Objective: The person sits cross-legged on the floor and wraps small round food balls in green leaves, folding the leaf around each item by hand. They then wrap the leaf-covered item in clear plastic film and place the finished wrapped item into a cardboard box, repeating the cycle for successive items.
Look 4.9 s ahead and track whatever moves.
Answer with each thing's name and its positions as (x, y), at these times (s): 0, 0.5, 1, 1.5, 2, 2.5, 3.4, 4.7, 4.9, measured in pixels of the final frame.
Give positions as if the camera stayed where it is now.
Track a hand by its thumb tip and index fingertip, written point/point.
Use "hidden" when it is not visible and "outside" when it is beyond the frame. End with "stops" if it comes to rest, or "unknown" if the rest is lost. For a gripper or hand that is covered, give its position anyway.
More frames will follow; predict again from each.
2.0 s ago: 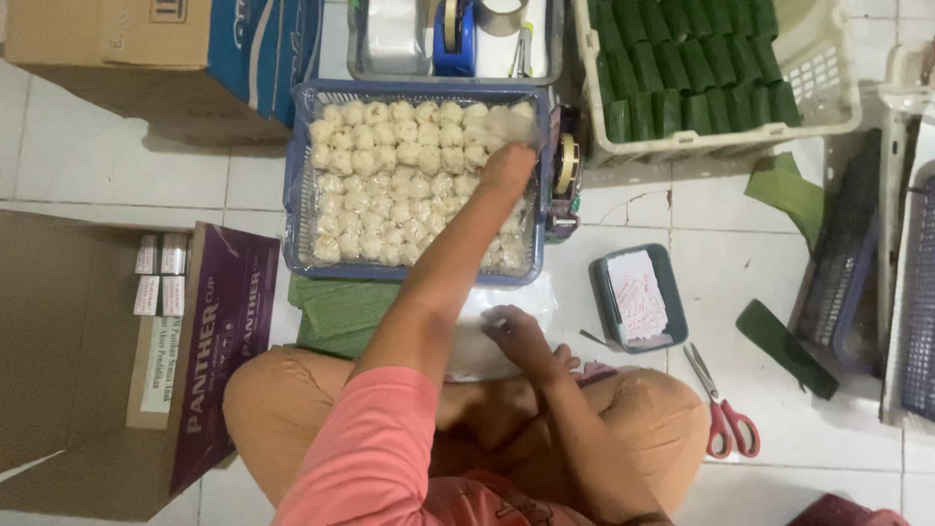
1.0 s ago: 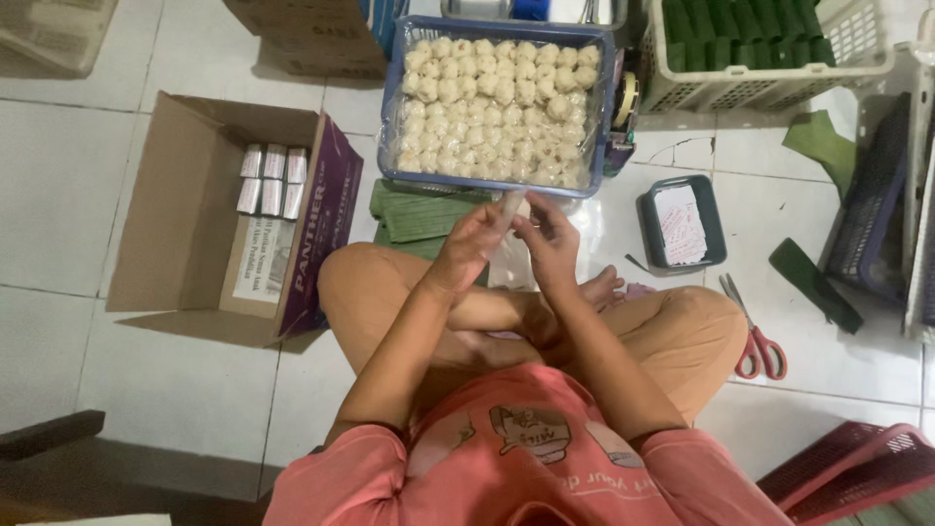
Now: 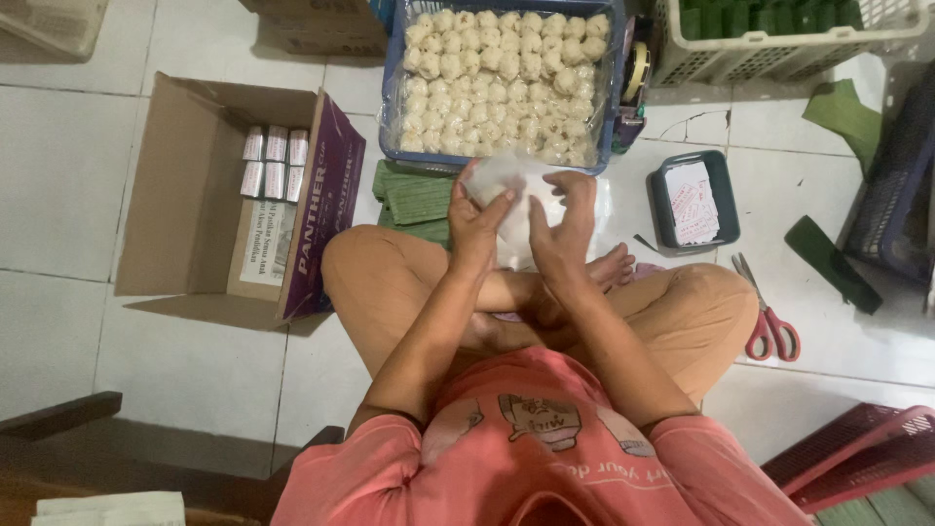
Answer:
round white food ball: (511, 187) (512, 197) (518, 205) (523, 213) (497, 208) hidden hidden hidden hidden
translucent plastic sheet: (508, 183) (518, 179) (512, 206) (515, 207) (489, 209) hidden hidden hidden hidden
green leaf wrapper: hidden hidden hidden hidden (461, 217) (513, 212) (510, 229) (534, 208) (503, 210)
left hand: (511, 198)/(481, 163) (516, 199)/(519, 170) (501, 190)/(492, 193) (410, 181)/(409, 179) (445, 189)/(467, 195) (506, 194)/(506, 195) (502, 222)/(502, 221) (459, 206)/(453, 205) (462, 209)/(461, 203)
right hand: (535, 203)/(546, 185) (517, 208)/(526, 183) (518, 210)/(520, 194) (529, 218)/(531, 203) (505, 213)/(509, 194) (520, 211)/(515, 206) (510, 229)/(524, 212) (537, 204)/(552, 198) (515, 209)/(526, 200)

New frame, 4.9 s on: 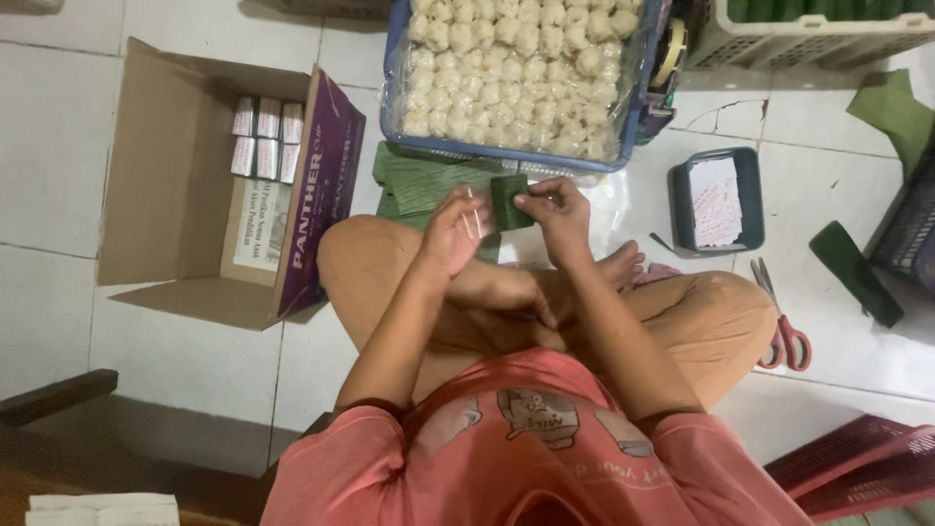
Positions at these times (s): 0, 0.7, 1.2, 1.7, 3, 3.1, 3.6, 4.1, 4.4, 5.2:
green leaf wrapper: (511, 202) (519, 217) (521, 213) (504, 203) (526, 208) (532, 205) (539, 181) (520, 176) (497, 196) (314, 172)
white label with red print: hidden hidden (702, 181) (565, 207) hidden hidden hidden (517, 172) (442, 171) (315, 171)
clear plastic film strip: (472, 215) (519, 214) (521, 212) hidden hidden hidden hidden hidden hidden hidden
left hand: (468, 199)/(467, 192) (530, 212)/(522, 192) (530, 204)/(525, 183) (512, 199)/(501, 168) (517, 198)/(518, 192) (522, 194)/(522, 188) (534, 191)/(528, 180) (521, 202)/(524, 192) (489, 203)/(486, 195) (324, 194)/(306, 184)
right hand: (525, 201)/(537, 191) (564, 208)/(566, 199) (696, 192)/(715, 189) (576, 205)/(580, 185) (679, 108)/(692, 97) (668, 107)/(661, 114) (654, 132)/(659, 133) (563, 180)/(559, 179) (504, 218)/(523, 175) (335, 253)/(321, 225)

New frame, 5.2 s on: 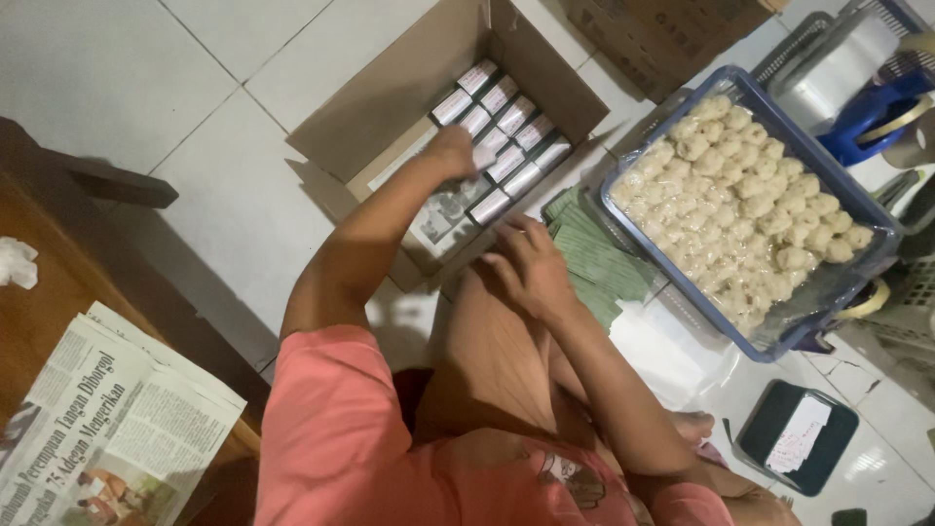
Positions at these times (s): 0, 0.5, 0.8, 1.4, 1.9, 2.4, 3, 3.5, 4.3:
green leaf wrapper: (481, 155) (479, 189) hidden hidden hidden hidden hidden hidden hidden
round white food ball: hidden hidden hidden hidden hidden hidden hidden (737, 309) (658, 316)
translucent plastic sheet: hidden hidden hidden (654, 340) (637, 333) (605, 292) (744, 228) (737, 284) (660, 305)
white label with red print: (482, 155) (480, 187) hidden hidden hidden hidden hidden hidden hidden
left hand: (475, 179)/(464, 159) (488, 213)/(468, 191) (553, 134)/(543, 106) (629, 357)/(630, 360) (621, 327)/(625, 319) (611, 269)/(613, 271) (750, 260)/(769, 244) (721, 299)/(726, 285) (660, 261)/(708, 268)
right hand: (491, 258)/(499, 227) (509, 267)/(507, 245) (547, 296)/(549, 270) (686, 362)/(689, 359) (695, 353)/(695, 351) (645, 339)/(682, 326) (649, 335)/(675, 319) (729, 329)/(761, 320) (680, 330)/(686, 316)

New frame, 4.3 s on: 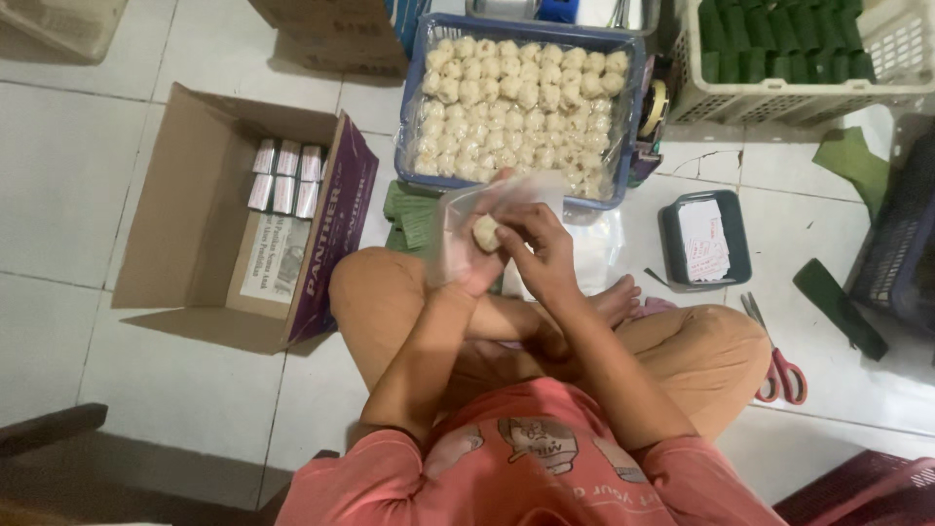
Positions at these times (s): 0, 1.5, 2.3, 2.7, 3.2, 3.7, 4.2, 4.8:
round white food ball: (486, 232) (521, 248) (548, 241) (496, 250) hidden hidden hidden hidden
translucent plastic sheet: (494, 222) (508, 237) (539, 239) (490, 251) hidden hidden hidden hidden
green leaf wrapper: hidden hidden (457, 230) (473, 263) (524, 221) (513, 246) (554, 254) (562, 237)
left hand: (455, 191)/(502, 170) (513, 227)/(515, 226) (444, 215)/(439, 215) (462, 224)/(508, 219) (521, 230)/(507, 206) (508, 245)/(491, 212) (527, 220)/(518, 214) (511, 225)/(510, 227)
right hand: (502, 231)/(501, 217) (520, 253)/(531, 228) (551, 244)/(550, 229) (504, 256)/(506, 235) (527, 242)/(539, 215) (514, 248)/(520, 237) (557, 255)/(568, 238) (564, 235)/(578, 228)

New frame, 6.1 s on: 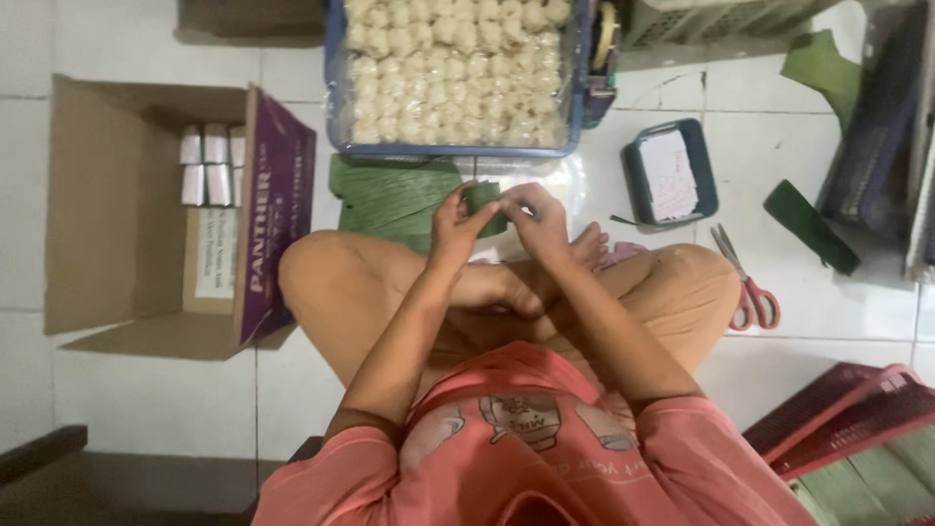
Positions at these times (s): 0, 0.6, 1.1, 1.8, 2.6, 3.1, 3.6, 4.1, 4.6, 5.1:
green leaf wrapper: (485, 209) (502, 209) (473, 209) (447, 216) (441, 221) (485, 216) (464, 210) (447, 213) (431, 207) (490, 214)
white label with red print: hidden hidden (667, 188) (486, 192) (666, 153) (662, 181) (651, 155) (472, 206) (442, 211) hidden
left hand: (491, 208)/(480, 184) (509, 201)/(500, 180) (481, 202)/(470, 178) (448, 215)/(439, 184) (445, 214)/(434, 189) (495, 210)/(478, 182) (475, 204)/(455, 174) (459, 214)/(437, 175) (454, 196)/(428, 173) (488, 204)/(487, 196)
right hand: (507, 203)/(508, 199) (648, 162)/(669, 160) (680, 163)/(677, 158) (501, 199)/(505, 173) (668, 157)/(680, 159) (676, 171)/(685, 169) (666, 155)/(666, 147) (487, 201)/(490, 185) (466, 224)/(457, 194) (509, 214)/(500, 180)

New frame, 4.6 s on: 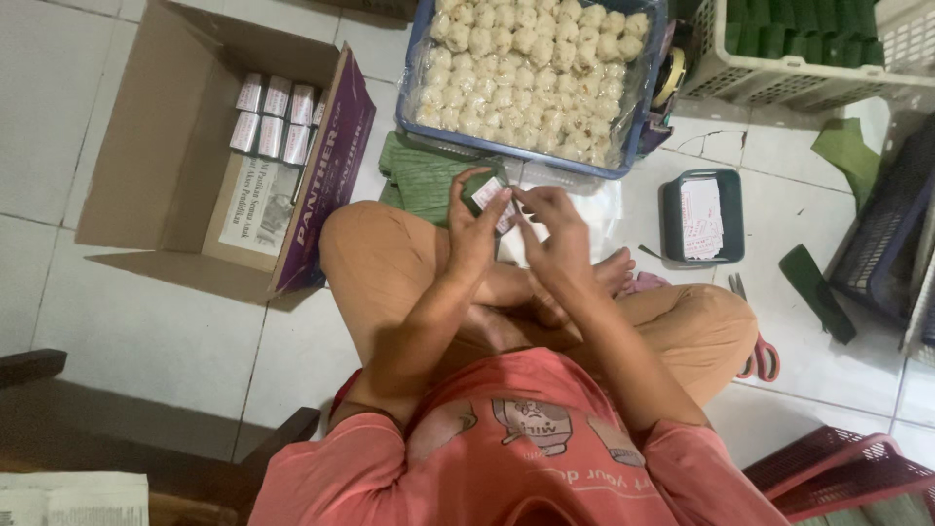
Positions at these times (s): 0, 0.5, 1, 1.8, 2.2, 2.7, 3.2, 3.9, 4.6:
green leaf wrapper: (486, 197) (532, 218) (556, 189) (569, 173) (541, 197) (418, 152) (300, 182) (313, 145) hidden
white label with red print: (495, 203) hidden hidden hidden hidden (416, 148) (302, 177) (313, 139) hidden
left hand: (508, 192)/(486, 166) (529, 210)/(528, 202) (554, 184)/(550, 176) (559, 196)/(564, 189) (540, 208)/(539, 196) (417, 169)/(403, 141) (304, 197)/(289, 180) (322, 172)/(312, 137) (542, 258)/(537, 256)
right hand: (520, 218)/(519, 187) (552, 222)/(553, 187) (650, 134)/(647, 134) (622, 176)/(627, 155) (557, 210)/(556, 183) (450, 163)/(450, 112) (345, 252)/(333, 219) (351, 256)/(330, 218) (623, 223)/(628, 215)

